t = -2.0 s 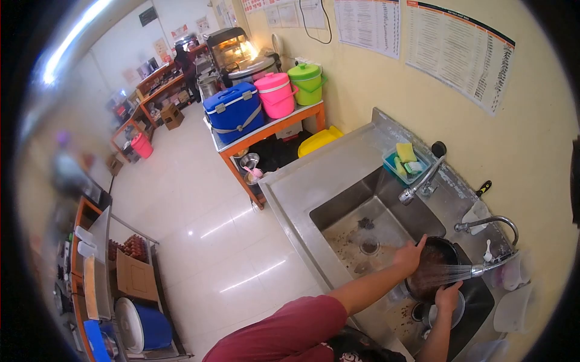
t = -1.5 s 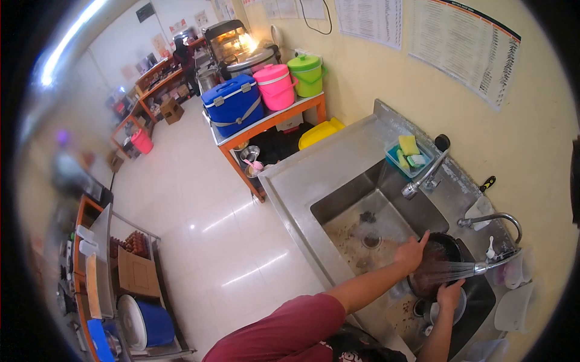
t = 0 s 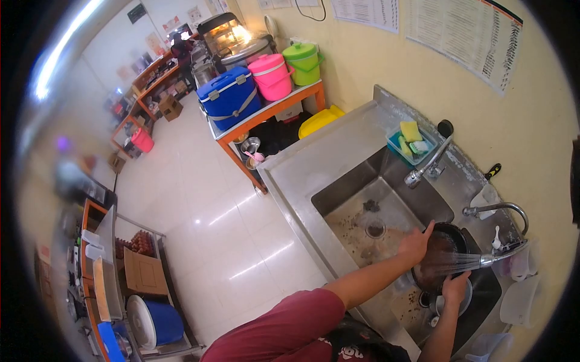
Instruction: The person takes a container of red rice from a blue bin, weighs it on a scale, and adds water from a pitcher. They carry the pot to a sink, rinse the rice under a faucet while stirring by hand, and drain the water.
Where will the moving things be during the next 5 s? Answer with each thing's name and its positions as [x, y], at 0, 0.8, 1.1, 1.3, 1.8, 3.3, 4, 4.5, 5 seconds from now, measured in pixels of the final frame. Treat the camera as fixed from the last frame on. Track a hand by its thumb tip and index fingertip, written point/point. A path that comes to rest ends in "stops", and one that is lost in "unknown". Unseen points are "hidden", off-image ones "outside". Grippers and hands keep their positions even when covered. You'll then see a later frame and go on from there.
right hand: [453, 276]/[469, 269] [453, 276]/[469, 269] [454, 276]/[468, 269] [454, 276]/[469, 269] [454, 276]/[468, 269] [427, 262]/[441, 241] [423, 274]/[436, 257] [435, 261]/[442, 260] [455, 246]/[449, 255]

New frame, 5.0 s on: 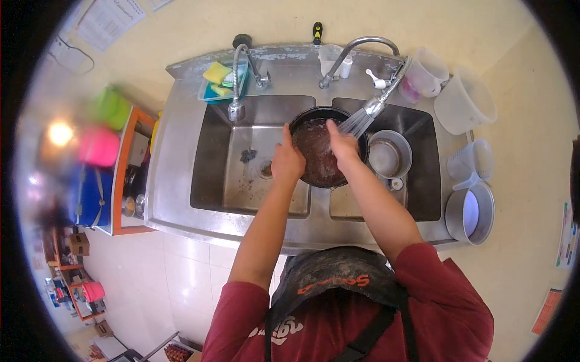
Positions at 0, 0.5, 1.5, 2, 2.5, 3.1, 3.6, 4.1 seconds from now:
black pot of red rice: [327, 147] [329, 146] [326, 150] [322, 185] [323, 203] [322, 209] stops
left hand: [294, 149]/[284, 126] [296, 148]/[285, 126] [289, 157]/[284, 143] [283, 191]/[278, 173] [283, 208]/[279, 189] [282, 215]/[277, 196] stops
right hand: [330, 124]/[335, 135] [397, 104]/[391, 105] [363, 143]/[364, 138] [321, 198]/[311, 168] [319, 223]/[312, 199] [332, 228]/[316, 213] [317, 211]/[317, 199] [316, 224]/[302, 209]

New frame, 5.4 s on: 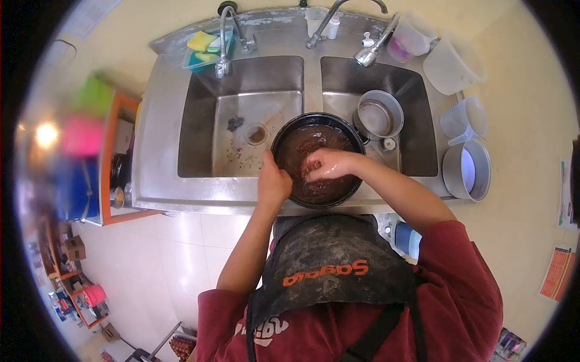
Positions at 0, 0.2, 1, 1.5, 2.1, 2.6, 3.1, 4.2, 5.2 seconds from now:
right hand: [310, 180]/[306, 174] [310, 193]/[306, 187] [315, 178]/[325, 167] [305, 188]/[307, 185] [322, 178]/[323, 167] [308, 188]/[306, 182] [320, 178]/[327, 172] [320, 183]/[327, 174] [320, 171]/[320, 164]

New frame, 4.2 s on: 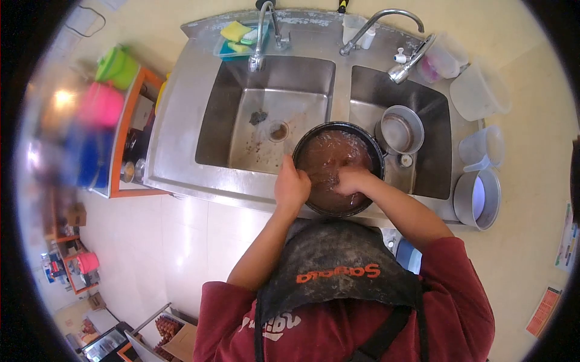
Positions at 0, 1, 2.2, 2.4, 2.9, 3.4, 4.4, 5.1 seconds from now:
left hand: [299, 170]/[291, 161] [299, 171]/[291, 162] [298, 172]/[291, 163] [298, 172]/[291, 163] [298, 172]/[291, 163] [298, 171]/[291, 161] [296, 178]/[296, 179] [298, 163]/[298, 166]
right hand: [337, 190]/[344, 182] [338, 178]/[339, 172] [327, 177]/[325, 162] [334, 172]/[336, 164] [331, 190]/[322, 170] [325, 185]/[325, 163] [385, 141]/[369, 142] [374, 147]/[361, 142]

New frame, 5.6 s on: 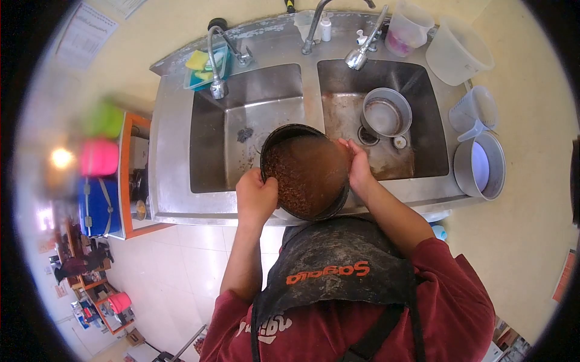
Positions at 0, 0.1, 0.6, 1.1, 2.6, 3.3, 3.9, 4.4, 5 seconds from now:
black pot of red rice: [304, 173] [305, 172] [306, 171] [307, 170] [311, 170] [315, 169] [318, 169] stops
left hand: [268, 177]/[270, 182] [269, 177]/[271, 182] [270, 176]/[270, 183] [277, 174]/[275, 177] [287, 169]/[282, 181] [294, 165]/[287, 179] [299, 165]/[292, 179] [298, 165]/[292, 178] [305, 164]/[300, 176]

